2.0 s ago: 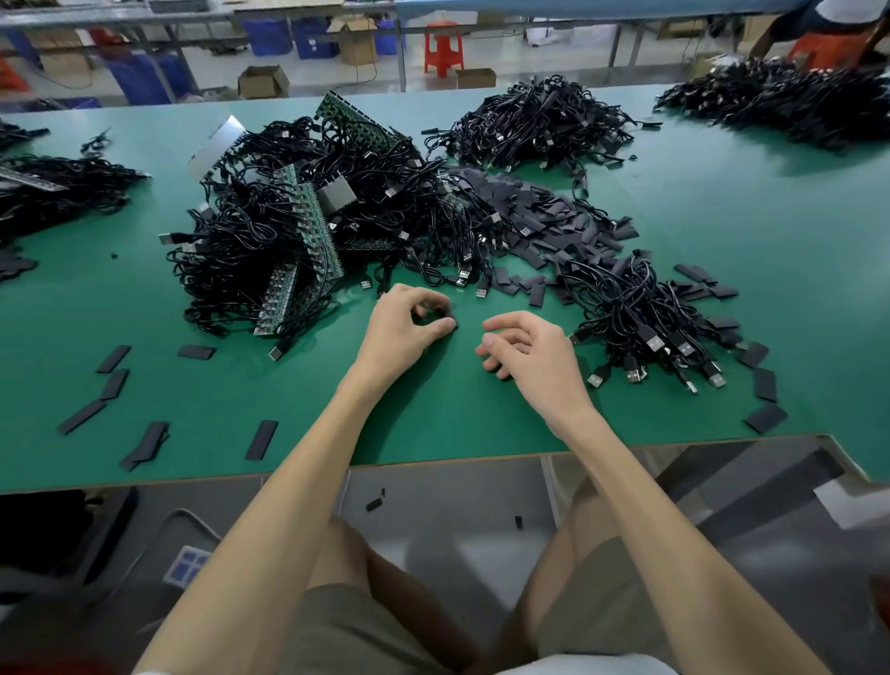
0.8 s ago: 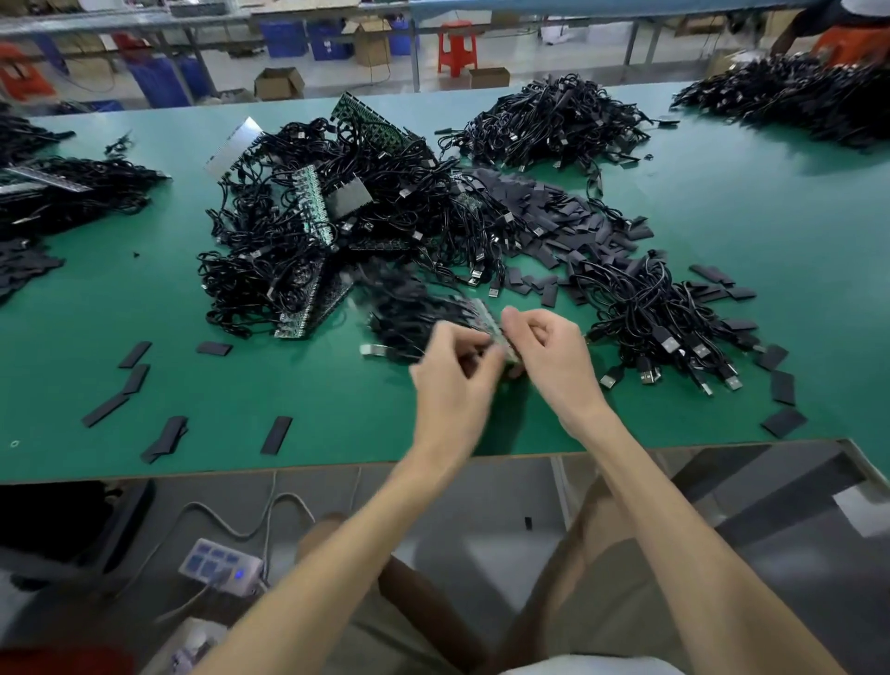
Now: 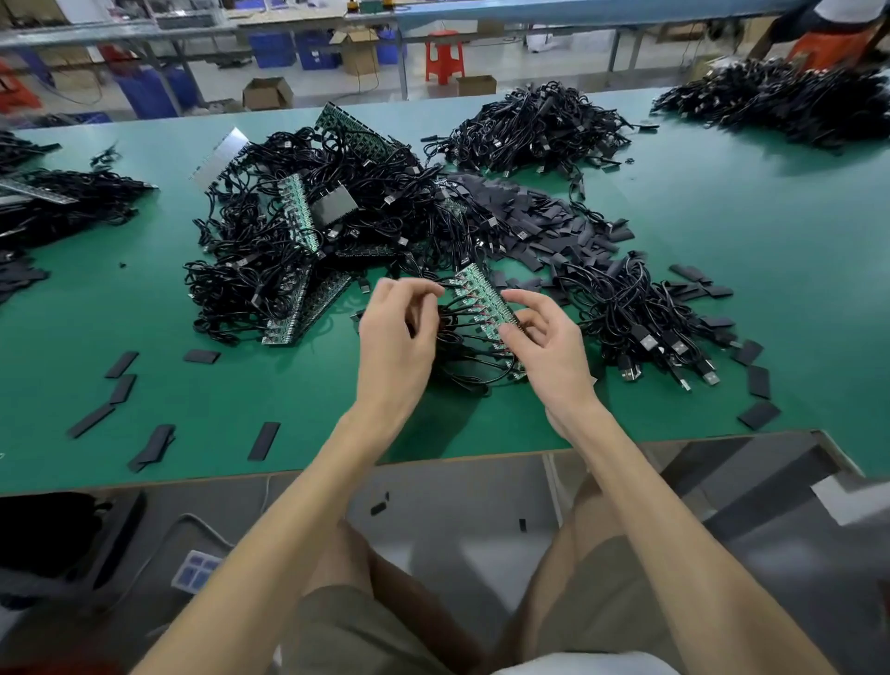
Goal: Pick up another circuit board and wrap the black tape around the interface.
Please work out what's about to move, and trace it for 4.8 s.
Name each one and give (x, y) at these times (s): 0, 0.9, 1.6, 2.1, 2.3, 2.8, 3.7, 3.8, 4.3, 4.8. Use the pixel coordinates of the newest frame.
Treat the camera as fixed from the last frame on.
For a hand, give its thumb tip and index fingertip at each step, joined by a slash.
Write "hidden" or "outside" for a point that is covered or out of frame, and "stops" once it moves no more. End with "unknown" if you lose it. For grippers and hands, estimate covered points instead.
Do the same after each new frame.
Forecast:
green circuit board strip with attached black cables: (491, 315) (494, 339) (494, 343) (493, 359) (487, 375) (382, 398) stops
black USB cable with small circuit board: hidden hidden hidden (439, 242) (484, 326) (483, 407) (428, 376) (427, 377) (431, 378) (421, 397)
flat black tape sleeve: (533, 295) (533, 295) (533, 295) (533, 295) (533, 295) (533, 295) (525, 300) (524, 301) (519, 304) (476, 328)
left hand: (429, 299)/(442, 292) (479, 289)/(470, 291) (481, 301)/(466, 303) (450, 195)/(448, 184) (532, 234)/(526, 250) (496, 302)/(497, 320) (434, 304)/(439, 314) (432, 305)/(440, 309) (438, 307)/(453, 300) (462, 328)/(457, 325)
right hand: (499, 326)/(500, 295) (484, 324)/(491, 352) (481, 328)/(491, 356) (479, 331)/(489, 325) (478, 351)/(485, 344) (485, 359)/(490, 375) (532, 317)/(529, 294) (532, 314)/(531, 294) (534, 320)/(520, 274) (479, 333)/(478, 310)

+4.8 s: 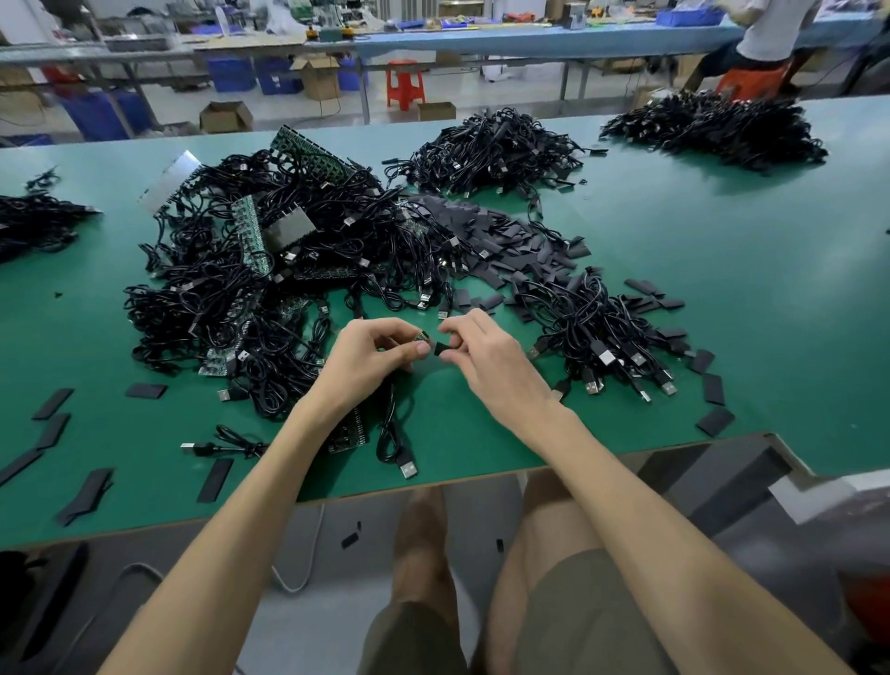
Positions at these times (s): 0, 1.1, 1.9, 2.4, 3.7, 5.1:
black USB cable with small circuit board: (389, 422) (383, 432) (379, 424) (375, 425) stops
right hand: (447, 353)/(444, 329) (438, 351)/(438, 336) (448, 347)/(447, 336) (445, 352)/(442, 332) (440, 350)/(440, 341) (444, 350)/(440, 352)

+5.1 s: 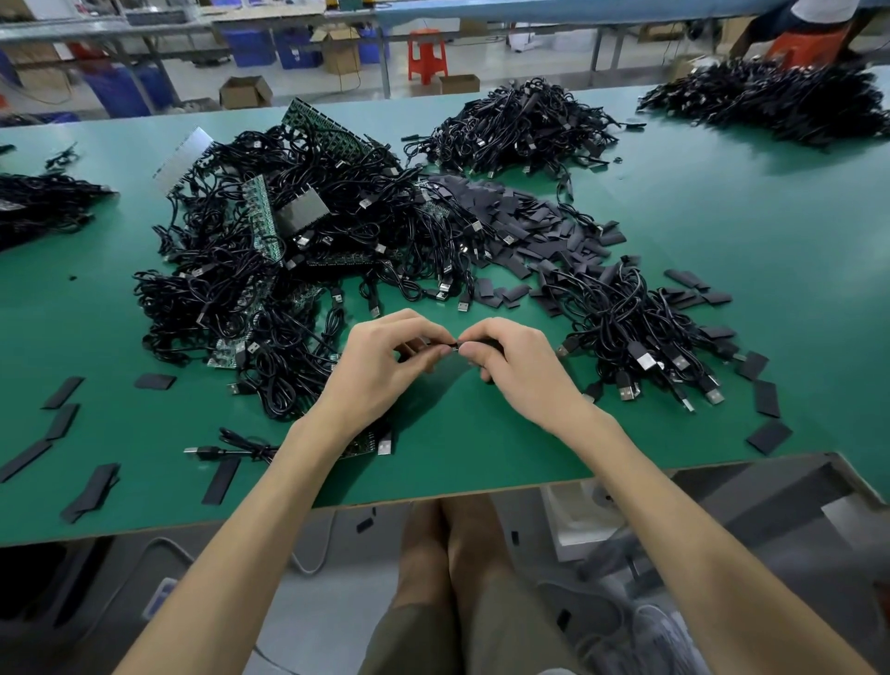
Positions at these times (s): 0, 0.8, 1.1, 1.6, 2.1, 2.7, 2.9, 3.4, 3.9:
black USB cable with small circuit board: (382, 425) (384, 423) (382, 420) (380, 420) (380, 420) (382, 421) (381, 424) (427, 335) (493, 293)
flat black tape sleeve: (469, 344) (474, 351) (466, 339) (462, 341) (461, 344) (457, 346) (463, 345) (497, 310) (524, 308)
left hand: (447, 353)/(451, 342) (447, 355)/(440, 352) (440, 346)/(432, 343) (438, 347)/(431, 343) (430, 351)/(428, 349) (432, 350)/(429, 348) (445, 353)/(437, 350) (441, 344)/(433, 328) (505, 273)/(507, 294)
right hand: (464, 346)/(459, 348) (456, 355)/(453, 351) (455, 349)/(460, 335) (459, 350)/(462, 340) (456, 356)/(462, 344) (460, 343)/(462, 345) (479, 333)/(466, 342) (519, 301)/(502, 304) (536, 296)/(582, 268)

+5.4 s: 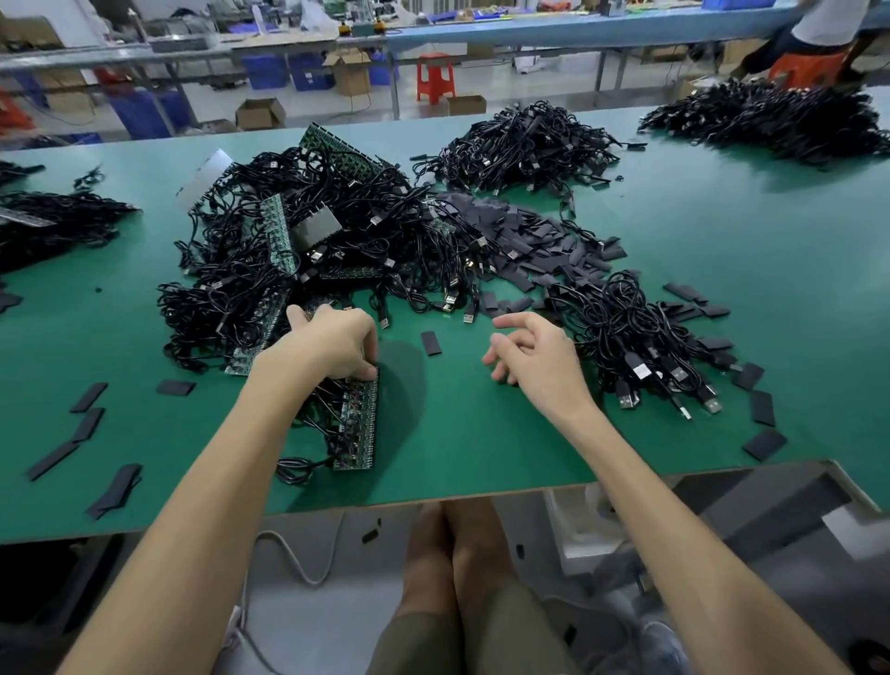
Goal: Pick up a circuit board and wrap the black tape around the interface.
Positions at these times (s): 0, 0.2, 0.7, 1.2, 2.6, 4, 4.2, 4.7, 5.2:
green circuit board strip with attached black cables: (359, 418) (358, 417) (419, 374) (482, 368) (489, 378) (360, 445) stops
black USB cable with small circuit board: hidden hidden hidden hidden (466, 277) (388, 366) (399, 364) (443, 338) (408, 351)
left hand: (378, 370)/(371, 359) (377, 383)/(370, 361) (424, 338)/(410, 323) (464, 330)/(452, 325) (478, 236)/(468, 236) (409, 328)/(412, 347) (428, 324)/(431, 345) (457, 298)/(462, 322) (437, 329)/(435, 352)
right hand: (499, 336)/(495, 325) (497, 335)/(494, 326) (478, 329)/(470, 338) (466, 349)/(508, 377) (471, 343)/(510, 374) (478, 349)/(465, 351) (454, 366)/(449, 324) (462, 366)/(473, 363) (456, 365)/(465, 325)

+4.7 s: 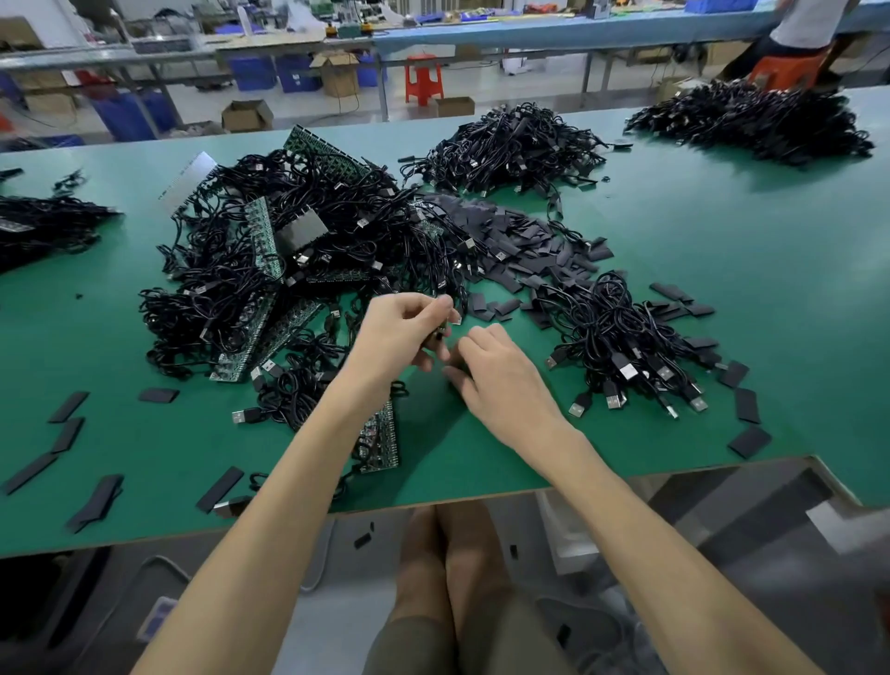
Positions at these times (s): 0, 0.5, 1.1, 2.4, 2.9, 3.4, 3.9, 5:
black USB cable with small circuit board: (432, 341) (397, 354) (410, 356) (420, 358) (425, 367) stops
flat black tape sleeve: (421, 345) (421, 345) hidden (464, 372) (472, 364) (473, 364) (474, 360) (468, 366)
left hand: (446, 300)/(451, 325) (426, 331)/(425, 354) (438, 355)/(429, 360) (447, 355)/(441, 375) (451, 369)/(457, 364) (445, 366)/(453, 340) (436, 370)/(454, 341) (439, 375)/(447, 340)
right hand: (452, 369)/(463, 365) (445, 368)/(455, 327) (467, 361)/(463, 341) (442, 379)/(455, 363) (459, 366)/(463, 358) (459, 368)/(463, 357) (463, 364)/(466, 352) (458, 370)/(460, 361)

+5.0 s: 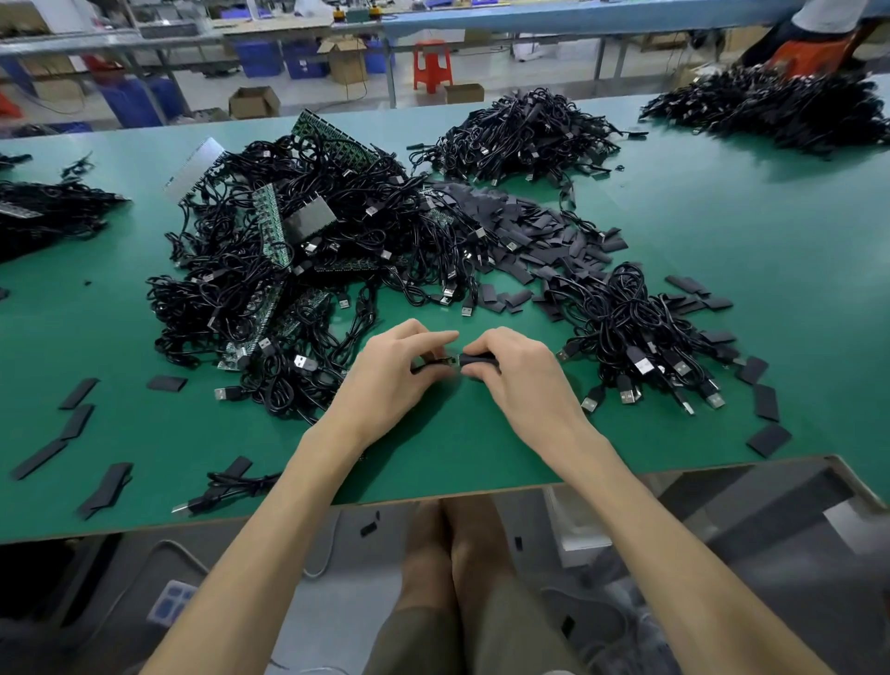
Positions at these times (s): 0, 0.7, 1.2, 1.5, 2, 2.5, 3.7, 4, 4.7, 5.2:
black USB cable with small circuit board: (432, 362) (430, 349) (429, 351) (428, 352) (427, 355) (425, 349) (418, 349) (418, 350) (415, 351) (445, 355)
flat black tape sleeve: (478, 359) (490, 347) (484, 351) (480, 352) (479, 352) (480, 353) (477, 351) (476, 352) (471, 349) (516, 323)
left hand: (449, 367)/(457, 331) (448, 353)/(449, 341) (449, 348)/(451, 343) (449, 349)/(452, 344) (450, 349)/(457, 344) (452, 350)/(450, 346) (448, 350)/(447, 345) (447, 351)/(446, 349) (448, 348)/(447, 345) (459, 347)/(456, 352)
right hand: (468, 363)/(471, 353) (475, 357)/(478, 348) (471, 363)/(471, 353) (466, 360)/(463, 356) (471, 357)/(464, 359) (466, 363)/(463, 357) (462, 361)/(465, 347) (461, 362)/(464, 347) (486, 333)/(472, 340) (538, 305)/(526, 310)

